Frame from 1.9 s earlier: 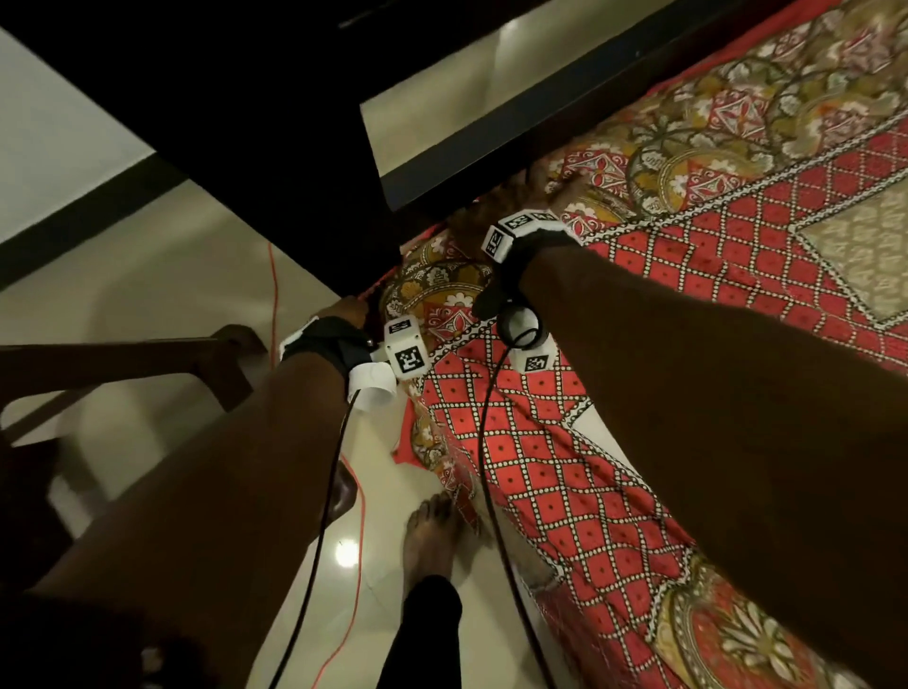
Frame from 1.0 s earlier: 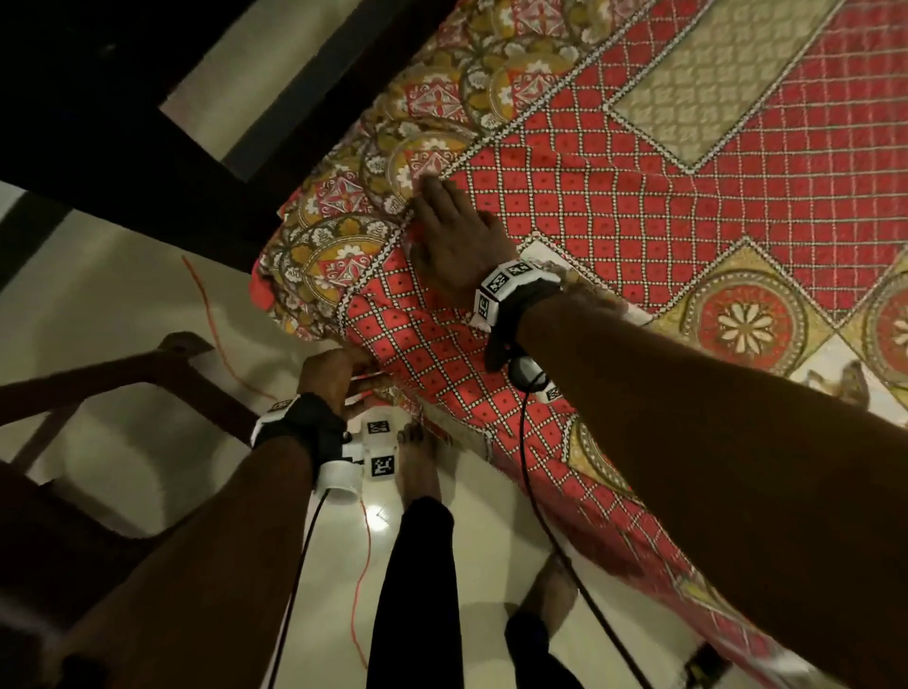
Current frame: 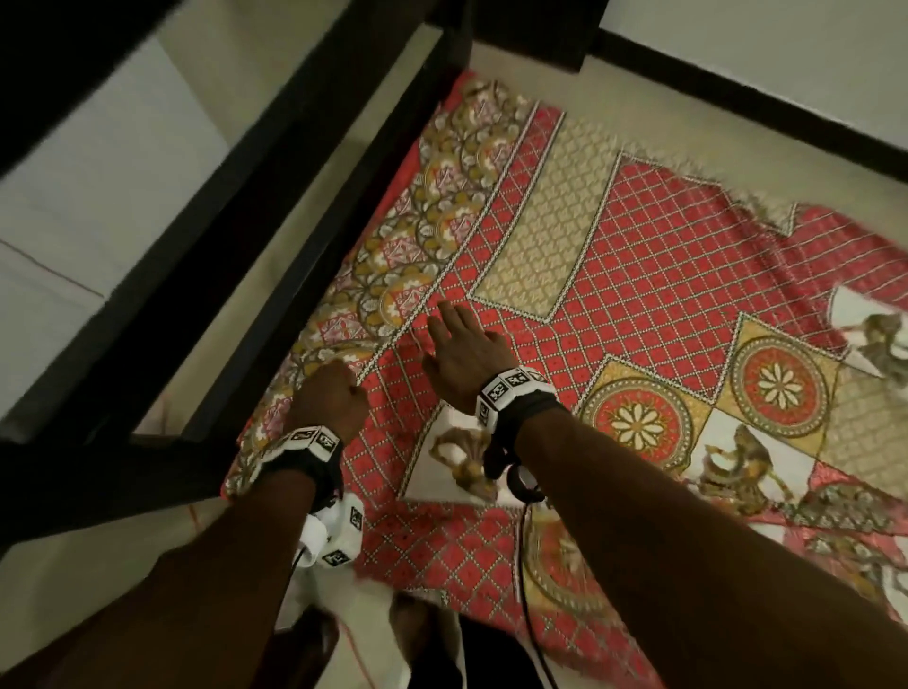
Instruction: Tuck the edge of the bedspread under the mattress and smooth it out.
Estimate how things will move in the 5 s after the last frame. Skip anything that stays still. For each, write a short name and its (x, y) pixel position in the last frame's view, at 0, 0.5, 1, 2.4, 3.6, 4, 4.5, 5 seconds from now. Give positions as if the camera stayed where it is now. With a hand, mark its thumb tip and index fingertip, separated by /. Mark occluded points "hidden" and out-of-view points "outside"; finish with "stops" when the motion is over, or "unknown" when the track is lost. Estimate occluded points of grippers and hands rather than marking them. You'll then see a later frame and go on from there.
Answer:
red patterned bedspread: (653, 355) (617, 212) (537, 243) (533, 244) (539, 262) (542, 299) (595, 345) (627, 464)
left hand: (361, 385)/(355, 390) (417, 212)/(410, 207) (442, 133)/(435, 115) (474, 136)/(433, 115) (464, 158)/(421, 142) (446, 190)/(417, 166) (440, 326)/(429, 286) (481, 511)/(478, 464)
right hand: (424, 352)/(434, 312) (479, 182)/(492, 158) (469, 89)/(477, 67) (460, 100)/(460, 88) (452, 129)/(470, 100) (446, 157)/(462, 133) (464, 304)/(486, 275) (498, 477)/(517, 438)

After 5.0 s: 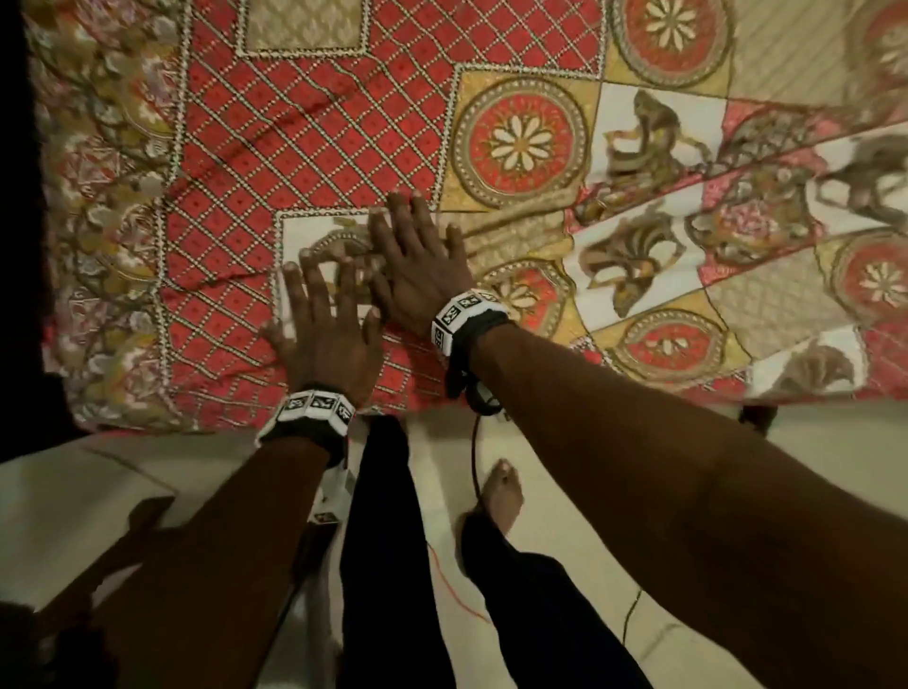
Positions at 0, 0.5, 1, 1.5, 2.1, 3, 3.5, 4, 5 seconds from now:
red patterned bedspread: (511, 185) (621, 253) (802, 239) outside outside outside outside outside outside
left hand: (374, 314)/(347, 266) (574, 407)/(578, 353) (738, 405)/(746, 349) outside outside outside outside outside outside
right hand: (374, 269)/(381, 218) (595, 383)/(610, 340) (789, 408)/(812, 368) outside outside outside outside outside outside

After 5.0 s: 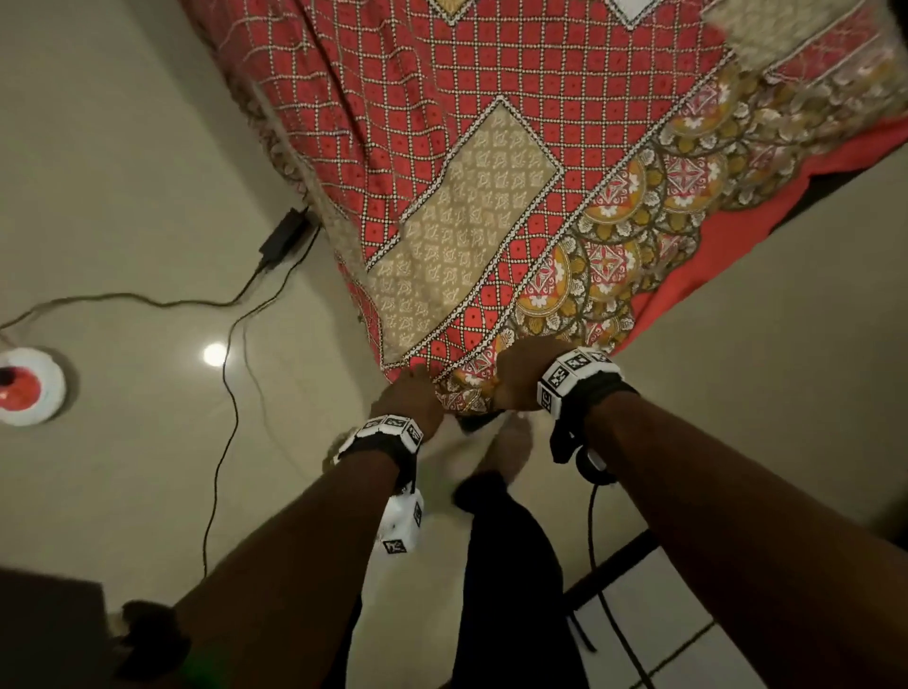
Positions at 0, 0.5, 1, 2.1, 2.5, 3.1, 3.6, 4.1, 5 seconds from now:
red patterned bedspread: (511, 156) (541, 117) (499, 32) outside outside (523, 192) (516, 226) (508, 201) (689, 37)
left hand: (440, 400)/(424, 375) (371, 225)/(369, 242) (322, 183)/(311, 184) (248, 216)/(243, 218) (264, 202)/(259, 216) (474, 398)/(467, 403) (482, 391)/(481, 393) (475, 386)/(472, 402) (765, 261)/(741, 247)
right hand: (494, 395)/(525, 386) (440, 312)/(463, 304) (331, 136)/(326, 103) (129, 161)/(131, 149) (233, 140)/(228, 126) (448, 348)/(463, 351) (494, 396)/(499, 387) (486, 393)/(504, 402) (812, 234)/(800, 223)

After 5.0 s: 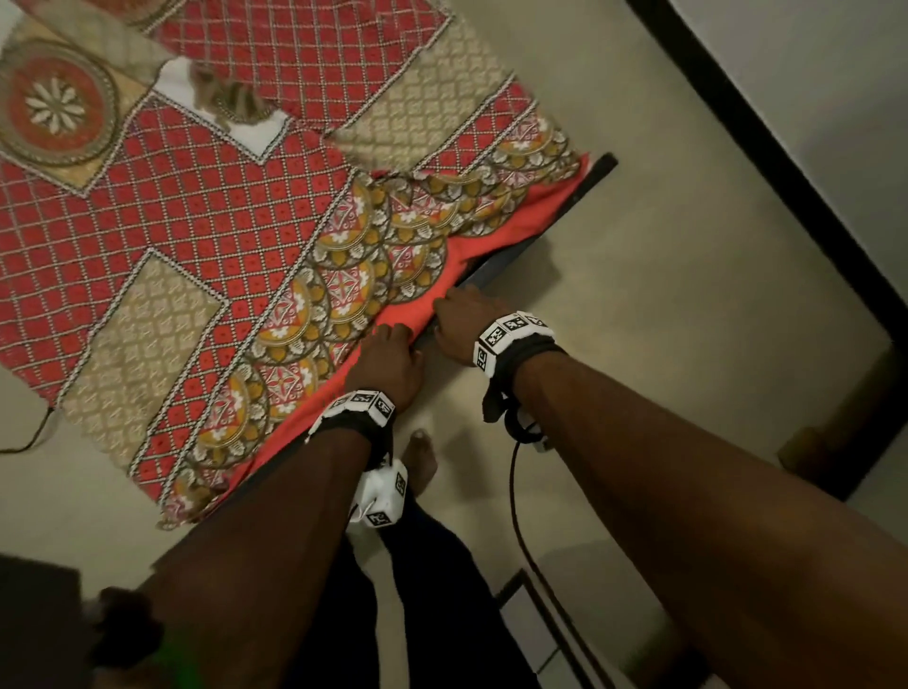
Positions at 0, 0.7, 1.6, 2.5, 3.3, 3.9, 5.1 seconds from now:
red patterned bedspread: (227, 199) (329, 147) (371, 177) (350, 178) (319, 169) (322, 182) (339, 172)
left hand: (417, 356)/(404, 343) (513, 239)/(501, 222) (577, 192)/(575, 189) (502, 203)/(481, 197) (507, 241)/(503, 249) (487, 251)/(473, 276) (539, 238)/(508, 252)
right hand: (438, 330)/(443, 314) (565, 200)/(557, 181) (588, 156)/(594, 146) (539, 174)/(528, 136) (562, 168)/(563, 158) (524, 217)/(517, 214) (528, 213)/(540, 217)

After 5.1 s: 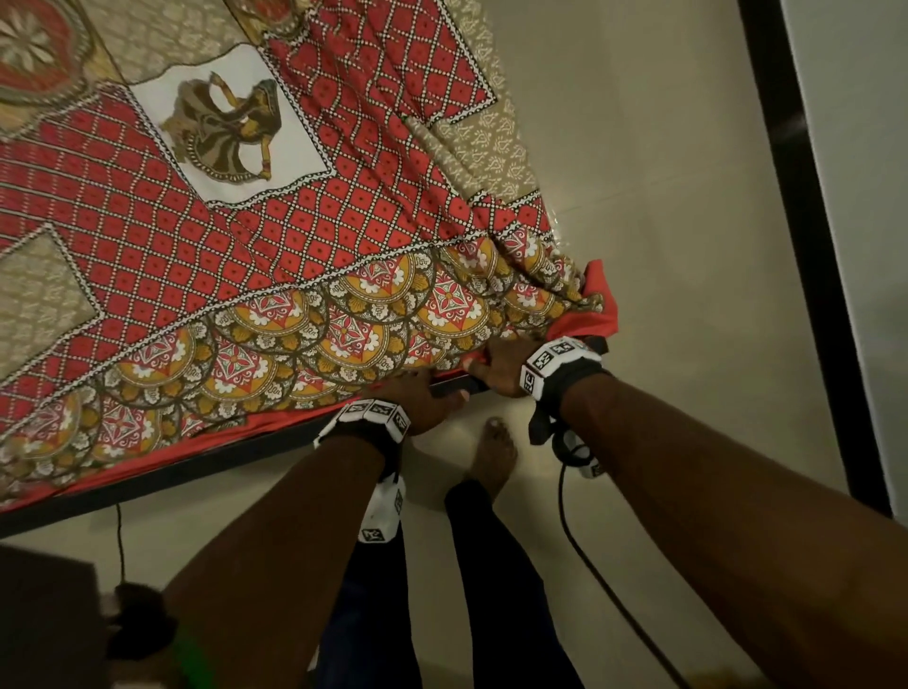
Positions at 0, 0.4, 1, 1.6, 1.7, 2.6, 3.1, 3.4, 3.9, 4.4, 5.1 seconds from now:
red patterned bedspread: (270, 227) (249, 151) outside outside outside outside outside outside outside outside outside
left hand: (471, 394)/(445, 380) (485, 369)/(477, 368) (503, 298)/(499, 298) outside/(461, 17) outside outside outside outside outside outside outside
right hand: (470, 363)/(495, 362) (505, 360)/(519, 344) (519, 273)/(524, 275) outside outside outside outside outside outside outside outside

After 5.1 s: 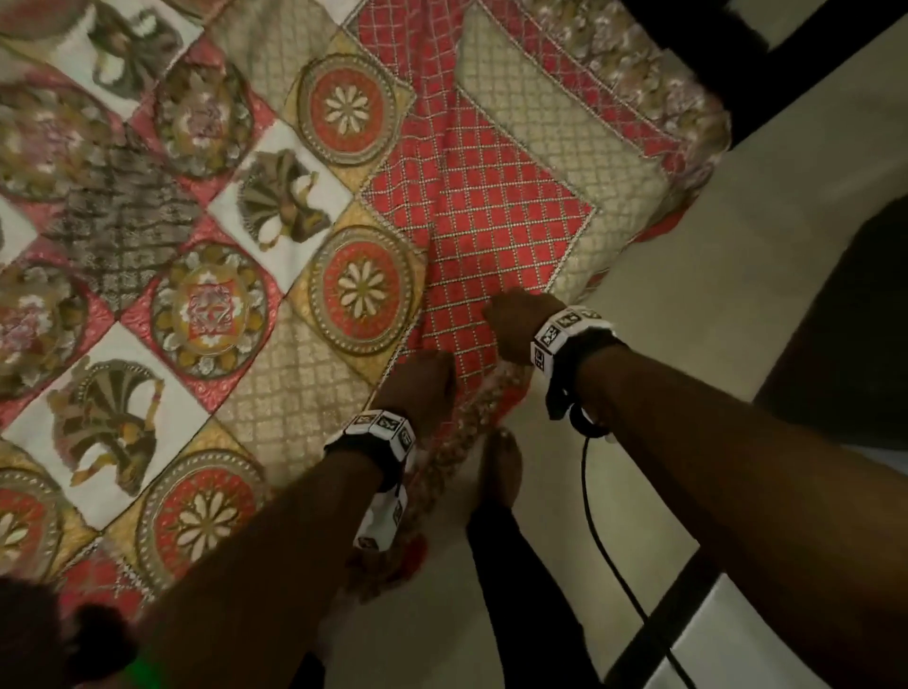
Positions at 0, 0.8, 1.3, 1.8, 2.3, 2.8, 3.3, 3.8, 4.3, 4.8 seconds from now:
red patterned bedspread: (270, 256) (418, 140) (407, 143) (391, 137) (304, 220) (284, 289) (307, 292) (193, 305) outside outside
left hand: (451, 371)/(449, 380) (595, 262)/(594, 250) (597, 271)/(592, 252) (603, 256)/(597, 256) (509, 345)/(490, 349) (502, 370)/(497, 365) (543, 392)/(528, 381) (351, 412)/(330, 378) (75, 506)/(21, 482) outside
right hand: (506, 351)/(482, 317) (634, 215)/(626, 218) (653, 253)/(627, 241) (585, 201)/(603, 201) (433, 253)/(438, 231) (386, 280)/(385, 254) (412, 312)/(403, 278) (325, 343)/(326, 292) (64, 484)/(51, 415) outside

